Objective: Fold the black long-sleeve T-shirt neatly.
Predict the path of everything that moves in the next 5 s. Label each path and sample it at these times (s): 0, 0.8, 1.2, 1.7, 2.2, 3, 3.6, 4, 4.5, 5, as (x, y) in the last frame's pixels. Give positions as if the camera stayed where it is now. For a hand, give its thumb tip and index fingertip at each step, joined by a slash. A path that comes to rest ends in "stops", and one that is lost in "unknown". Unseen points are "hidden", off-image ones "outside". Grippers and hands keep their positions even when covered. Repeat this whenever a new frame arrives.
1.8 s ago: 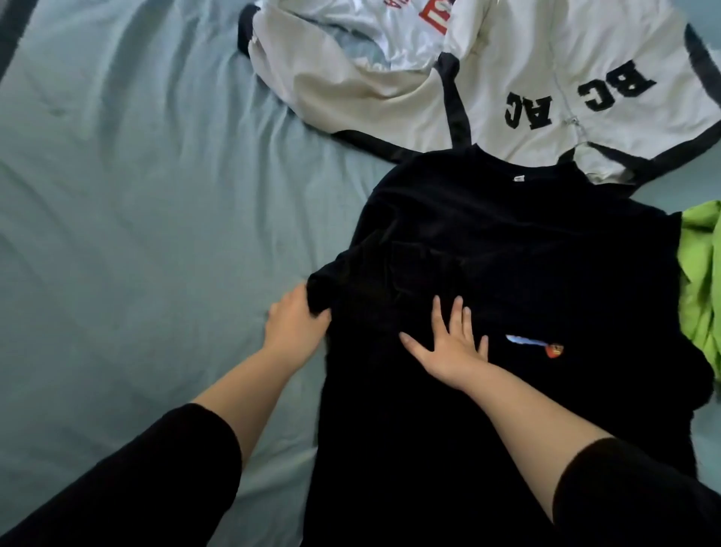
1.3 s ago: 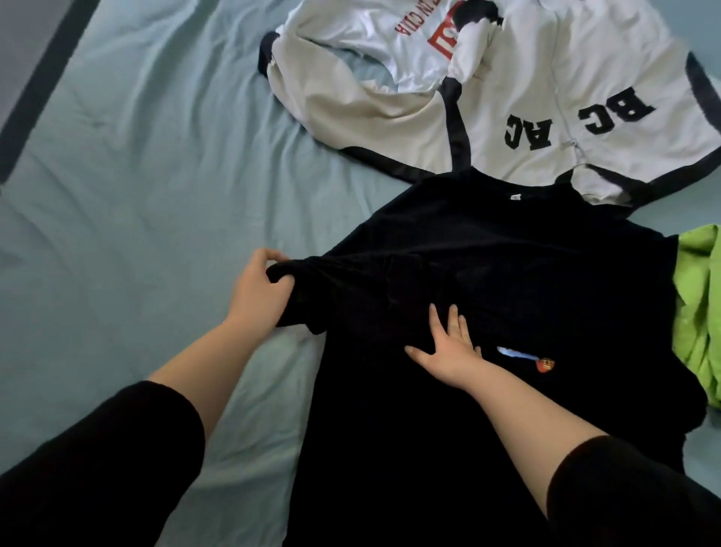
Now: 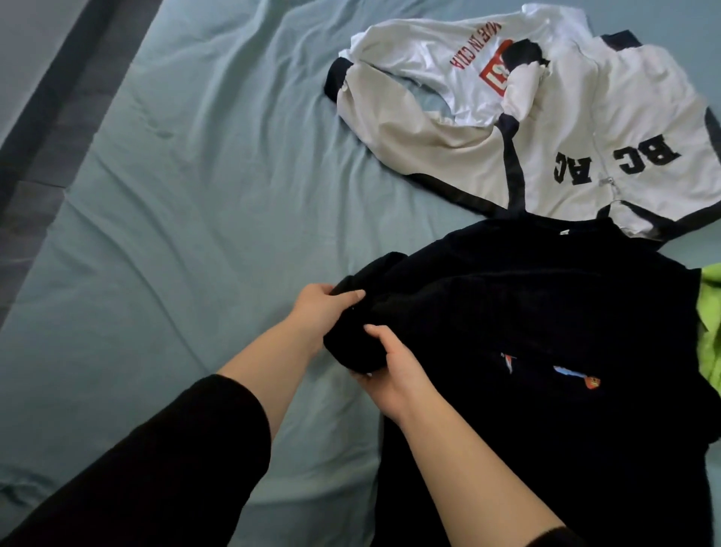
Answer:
black long-sleeve T-shirt: (541, 389) (448, 341) (424, 331) (455, 308) (465, 303) (459, 310) (439, 321) (563, 370) (564, 383) (538, 379)
left hand: (362, 293)/(356, 299) (141, 337)/(145, 358) (102, 307)/(96, 294) (128, 341)/(120, 340) (94, 366)/(131, 335) (107, 279)/(105, 290) (183, 290)/(187, 290) (344, 335)/(335, 298) (540, 351)/(525, 298) (535, 361)/(537, 310)
right hand: (361, 329)/(354, 322) (257, 325)/(265, 329) (274, 296)/(267, 291) (351, 281)/(342, 272) (363, 274)/(366, 275) (333, 264)/(352, 233) (160, 293)/(204, 275) (402, 303)/(421, 277) (693, 326)/(688, 322) (685, 336)/(690, 331)

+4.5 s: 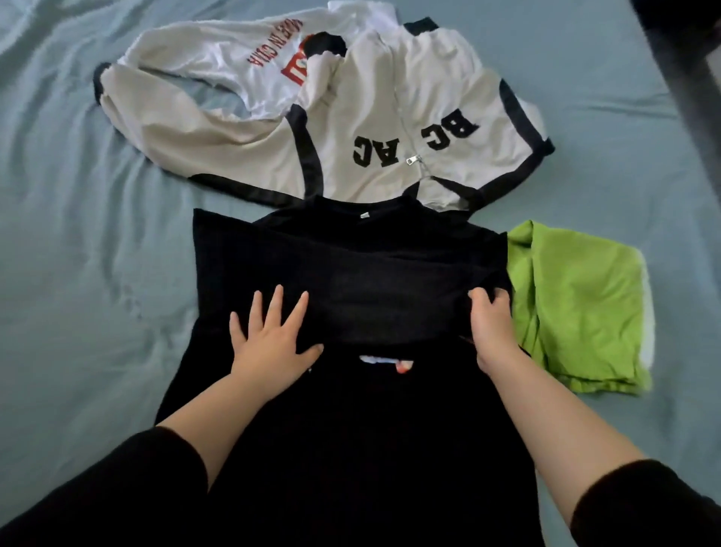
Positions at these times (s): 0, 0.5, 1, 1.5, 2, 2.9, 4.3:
black long-sleeve T-shirt: (360, 372) (360, 371) (367, 359) (353, 347) (361, 327) (363, 356) (356, 393)
left hand: (323, 342)/(302, 288) (333, 354)/(320, 298) (331, 304)/(328, 265) (280, 212)/(269, 199) (287, 161)/(288, 162) (328, 412)/(310, 367) outside
right hand: (472, 288)/(477, 284) (494, 300)/(505, 294) (389, 299)/(397, 259) (440, 214)/(443, 197) (465, 189)/(462, 192) (395, 389)/(405, 348) outside

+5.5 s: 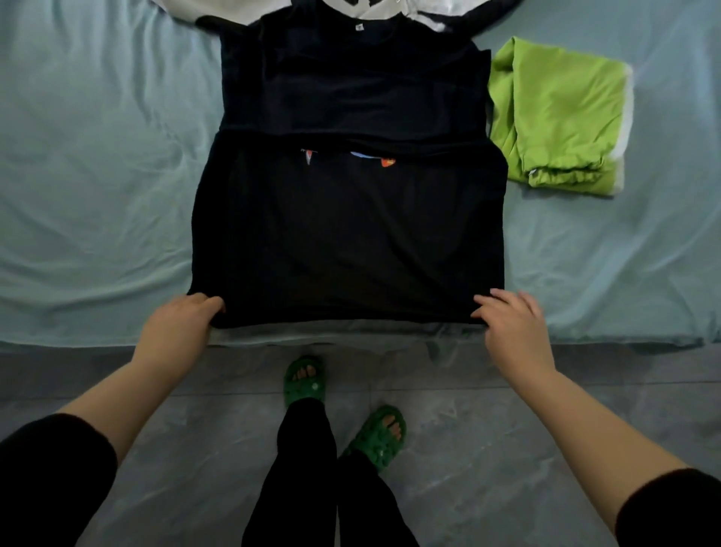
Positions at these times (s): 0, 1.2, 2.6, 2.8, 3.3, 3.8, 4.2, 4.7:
black long-sleeve T-shirt: (351, 169) (351, 140) (349, 129) (349, 129) (349, 129) (349, 129) (341, 127) (342, 109)
left hand: (192, 334)/(211, 321) (253, 111)/(245, 111) (296, 94)/(286, 63) (286, 93)/(275, 64) (314, 125)/(302, 96) (346, 165)/(327, 115) (404, 164)/(390, 114) (441, 61)/(424, 92)
right hand: (493, 329)/(475, 317) (487, 110)/(466, 108) (397, 90)/(398, 64) (406, 83)/(415, 62) (362, 126)/(375, 103) (449, 164)/(461, 135) (486, 172)/(491, 182) (470, 111)/(469, 129)

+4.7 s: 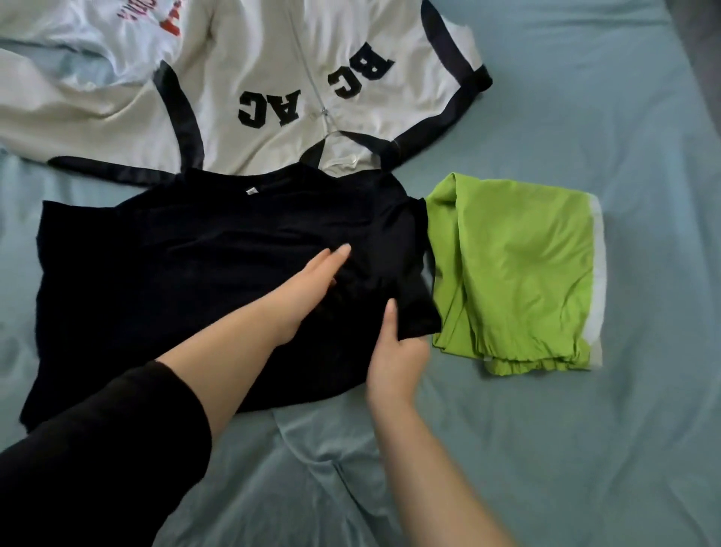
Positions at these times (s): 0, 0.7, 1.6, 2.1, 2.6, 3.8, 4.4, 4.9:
black long-sleeve T-shirt: (231, 288) (199, 298) (149, 317) (149, 317) (186, 311) (498, 243) (541, 249) (541, 249)
left hand: (349, 245)/(343, 251) (246, 225)/(253, 219) (116, 266)/(88, 222) (149, 366)/(116, 298) (87, 321)/(62, 327) (533, 219)/(500, 218) (516, 334)/(505, 261) (374, 328)/(330, 255)
right hand: (395, 300)/(401, 306) (234, 371)/(243, 325) (132, 266)/(149, 221) (175, 353)/(184, 306) (202, 307)/(239, 304) (675, 254)/(659, 257) (548, 283)/(580, 244) (435, 293)/(433, 262)

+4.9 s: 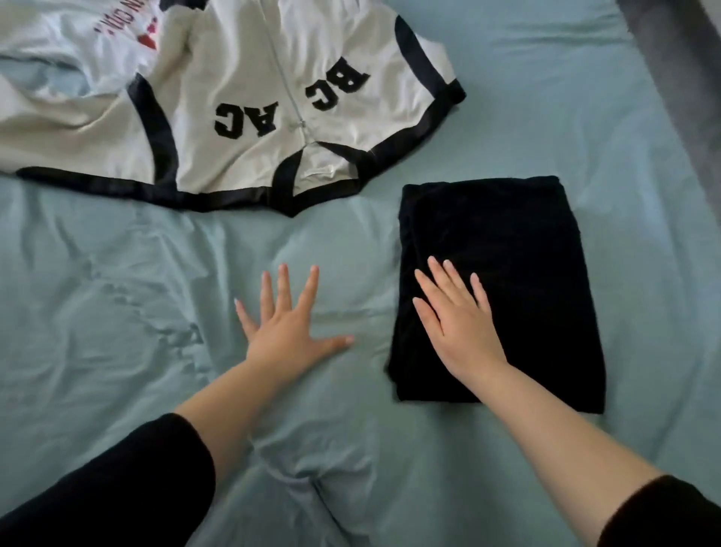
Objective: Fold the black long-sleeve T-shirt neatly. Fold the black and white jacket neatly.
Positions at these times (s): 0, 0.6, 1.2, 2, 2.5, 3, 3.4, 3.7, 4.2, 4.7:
black and white jacket: (265, 90) (273, 93) (244, 152) (206, 319) (240, 406) (200, 425) (20, 511) (42, 503) (164, 424) (222, 260)
left hand: (356, 337)/(312, 262) (242, 285)/(161, 264) (219, 313)/(143, 266) (185, 411)/(196, 397) (271, 464)/(261, 361) (156, 415)/(171, 391) outside/(13, 540) outside (46, 346)/(55, 361) (78, 249)/outside
right hand: (417, 300)/(416, 268) (251, 199)/(253, 176) (223, 287)/(227, 267) (264, 454)/(300, 432) (313, 453)/(308, 429) (272, 435)/(283, 405) (53, 486)/(78, 433) (75, 529)/(214, 438) (270, 333)/(282, 322) (279, 199)/(303, 160)

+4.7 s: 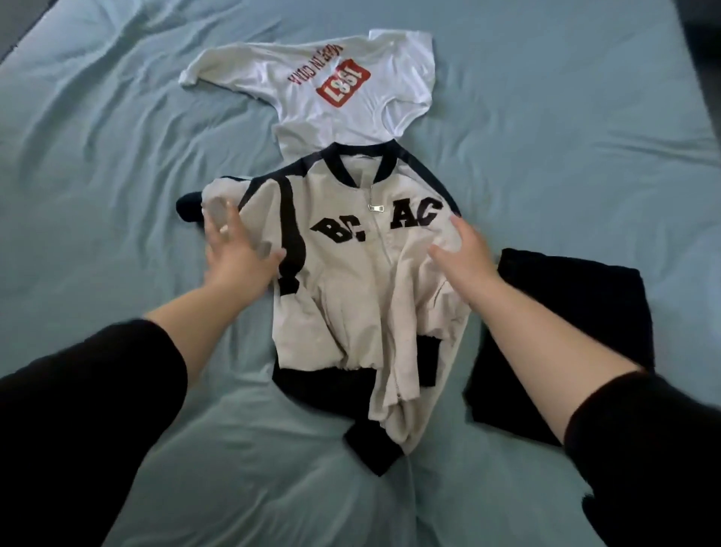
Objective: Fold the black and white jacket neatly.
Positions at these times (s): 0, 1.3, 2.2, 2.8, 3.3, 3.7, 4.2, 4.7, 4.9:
black and white jacket: (366, 276) (307, 305) (295, 354) (295, 354) (309, 349) (247, 345) (230, 333) (348, 338) (348, 338)
left hand: (281, 248)/(229, 204) (199, 400)/(176, 378) (216, 488)/(227, 414) (138, 321)/(145, 302) (156, 248)/(181, 252) outside outside outside outside
right hand: (430, 245)/(447, 219) (340, 397)/(348, 395) (278, 472)/(289, 424) (212, 380)/(238, 339) (213, 372)/(239, 341) (215, 372)/(241, 343) (80, 313)/(101, 273) (23, 312)/(49, 277) (50, 321)/(71, 280)

